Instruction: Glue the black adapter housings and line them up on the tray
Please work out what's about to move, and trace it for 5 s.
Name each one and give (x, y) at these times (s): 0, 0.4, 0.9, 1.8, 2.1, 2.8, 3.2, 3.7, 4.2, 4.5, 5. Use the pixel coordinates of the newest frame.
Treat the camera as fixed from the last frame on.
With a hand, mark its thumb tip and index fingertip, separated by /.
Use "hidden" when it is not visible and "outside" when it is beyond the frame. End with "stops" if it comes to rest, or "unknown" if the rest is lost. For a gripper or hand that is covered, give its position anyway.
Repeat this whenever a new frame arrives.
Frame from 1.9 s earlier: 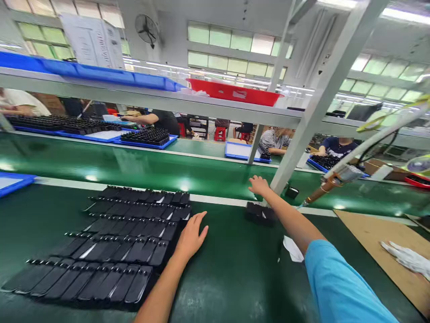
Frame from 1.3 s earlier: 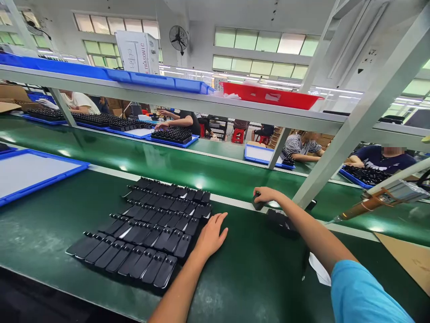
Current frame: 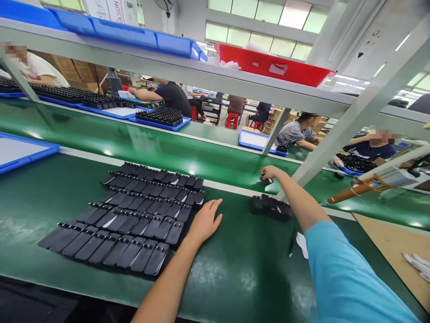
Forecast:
black adapter housing: (267, 179) (231, 202) (228, 218) (227, 217) (226, 218) (226, 218) (227, 218) (227, 219) (244, 205) (247, 205) (252, 205)
left hand: (219, 215)/(223, 200) (233, 226)/(227, 204) (232, 227)/(227, 207) (232, 226)/(223, 196) (232, 227)/(230, 205) (232, 228)/(229, 206) (231, 228)/(228, 206) (232, 222)/(230, 205) (232, 223)/(231, 207) (231, 223)/(232, 209) (181, 249)/(170, 231)
right hand: (259, 178)/(260, 175) (228, 208)/(227, 201) (232, 203)/(230, 207) (236, 209)/(233, 212) (237, 212)/(231, 215) (230, 212)/(229, 213) (229, 211)/(228, 212) (227, 211)/(228, 211) (240, 200)/(241, 198) (243, 198)/(240, 196) (208, 183)/(208, 178)

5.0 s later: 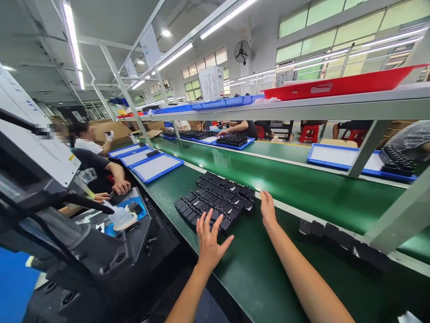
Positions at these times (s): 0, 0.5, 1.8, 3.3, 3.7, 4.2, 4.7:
batch of black adapters: (216, 201) (214, 200) (212, 198) (215, 194) (209, 191) (192, 182) (180, 183)
left hand: (229, 234)/(223, 216) (225, 232)/(224, 219) (210, 222)/(210, 211) (236, 227)/(243, 221) (223, 220)/(232, 215) (204, 206)/(210, 201) (192, 192)/(196, 191)
right hand: (258, 194)/(261, 190) (249, 193)/(253, 189) (246, 191)/(252, 188) (245, 192)/(253, 189) (238, 190)/(247, 186) (218, 181)/(226, 178) (202, 174)/(210, 172)

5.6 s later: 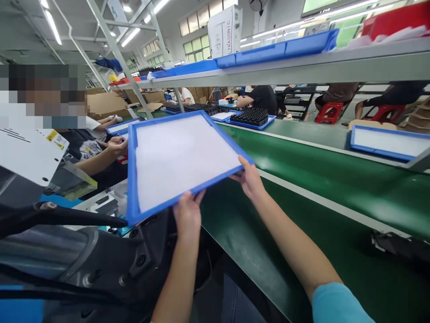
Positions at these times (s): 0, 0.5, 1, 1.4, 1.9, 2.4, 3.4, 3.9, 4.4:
blue tray with white liner: (183, 159) (318, 274) (323, 296) (282, 251) (265, 229) (261, 223) (215, 184) (205, 176) (219, 186)
left hand: (191, 191)/(181, 182) (230, 277)/(247, 260) (233, 270)/(260, 274) (225, 250)/(236, 243) (220, 235)/(230, 233) (217, 231)/(229, 230) (184, 196)/(190, 198) (177, 186)/(181, 187) (187, 198)/(190, 200)
right hand: (238, 157)/(238, 155) (415, 249)/(418, 245) (386, 240)/(386, 236) (339, 217)/(345, 201) (319, 203)/(322, 190) (313, 196)/(317, 188) (255, 170)/(257, 168) (240, 164)/(244, 163) unknown

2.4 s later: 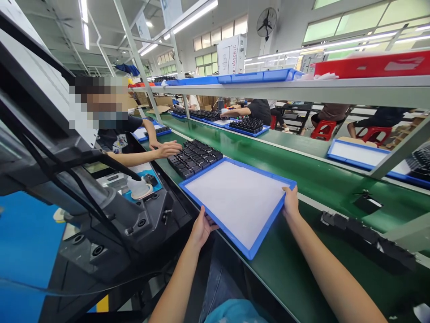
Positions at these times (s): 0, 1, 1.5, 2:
blue tray with white liner: (238, 197) (208, 172) (201, 166) (211, 174)
left hand: (205, 206)/(214, 206) (181, 180)/(186, 183) (176, 173)/(180, 175) (184, 182)/(186, 185)
right hand: (283, 185)/(289, 180) (243, 165)/(245, 165) (232, 161)/(235, 161) unknown

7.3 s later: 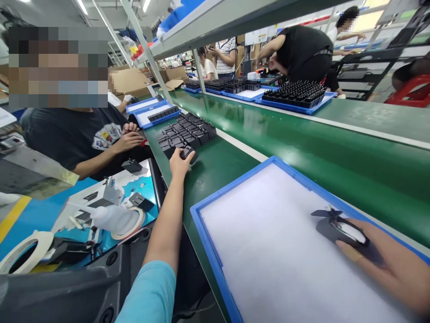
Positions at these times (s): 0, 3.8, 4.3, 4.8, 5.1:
open black adapter housing: (341, 231) hidden hidden (372, 322) outside

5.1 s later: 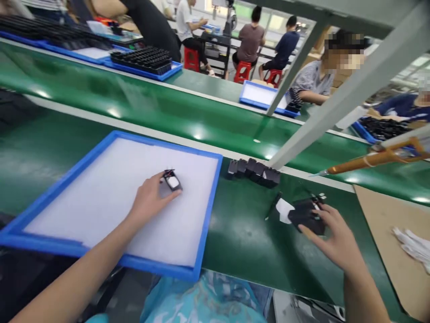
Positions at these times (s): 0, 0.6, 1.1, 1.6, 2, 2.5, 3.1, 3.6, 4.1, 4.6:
open black adapter housing: (172, 182) (181, 196) (177, 207) (171, 209) (173, 216) (195, 227) (200, 238) (199, 232) (211, 236) (202, 227)
open black adapter housing: (308, 215) (246, 201) (246, 201) (246, 201) (246, 201) (246, 201) (246, 201) hidden hidden hidden
gold glue gun with blue tip: (373, 160) (373, 160) (373, 160) (352, 187) (343, 209) (371, 228) (392, 244) (386, 240) (384, 244) (365, 229)
left hand: (177, 190)/(165, 173) (181, 209)/(175, 179) (179, 220)/(186, 182) (170, 223)/(177, 191) (172, 226)/(177, 202) (198, 233)/(198, 212) (204, 243)/(203, 225) (205, 237)/(204, 219) (217, 240)/(217, 223) (204, 233)/(206, 217)
right hand: (302, 222)/(308, 212) (277, 202)/(280, 188) (342, 179)/(372, 161) (323, 185)/(339, 170) (298, 203)/(301, 179) (336, 251)/(281, 197) (347, 260)/(287, 226) (340, 262)/(288, 206) (334, 259)/(279, 222) (352, 262)/(300, 202)

